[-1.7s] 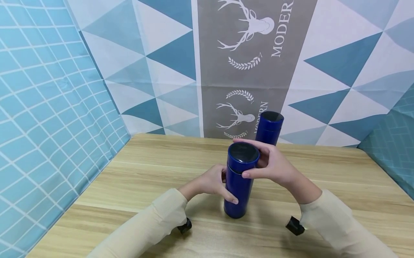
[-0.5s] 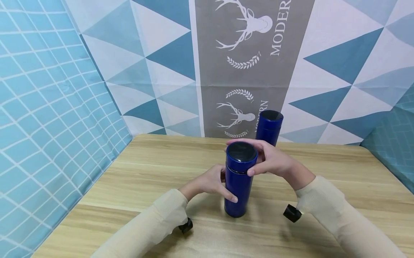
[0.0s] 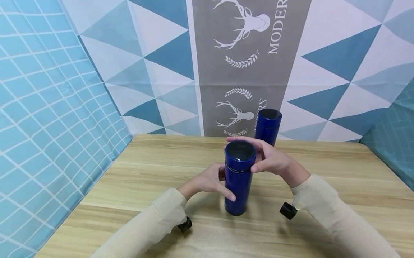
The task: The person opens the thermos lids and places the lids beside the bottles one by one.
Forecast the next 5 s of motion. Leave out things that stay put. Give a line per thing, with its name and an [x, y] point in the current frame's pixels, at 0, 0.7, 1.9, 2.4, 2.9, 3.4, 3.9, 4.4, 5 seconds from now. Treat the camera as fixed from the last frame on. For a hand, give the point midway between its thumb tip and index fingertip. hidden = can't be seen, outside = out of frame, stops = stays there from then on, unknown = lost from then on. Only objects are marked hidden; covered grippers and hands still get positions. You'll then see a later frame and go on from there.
blue thermos bottle: [237, 191] [238, 191] [236, 188] [225, 179] [212, 176] [199, 175] [191, 167] [188, 160] [187, 160]
blue thermos lid with black top: [240, 155] [241, 155] [249, 140] [264, 133] [265, 140] [266, 147] [270, 153] [269, 163] [269, 168]
left hand: [235, 187] [235, 176] [234, 177] [221, 171] [207, 170] [192, 168] [185, 161] [181, 153] [180, 151]
right hand: [236, 153] [239, 157] [250, 144] [262, 133] [265, 138] [268, 142] [270, 149] [267, 160] [268, 166]

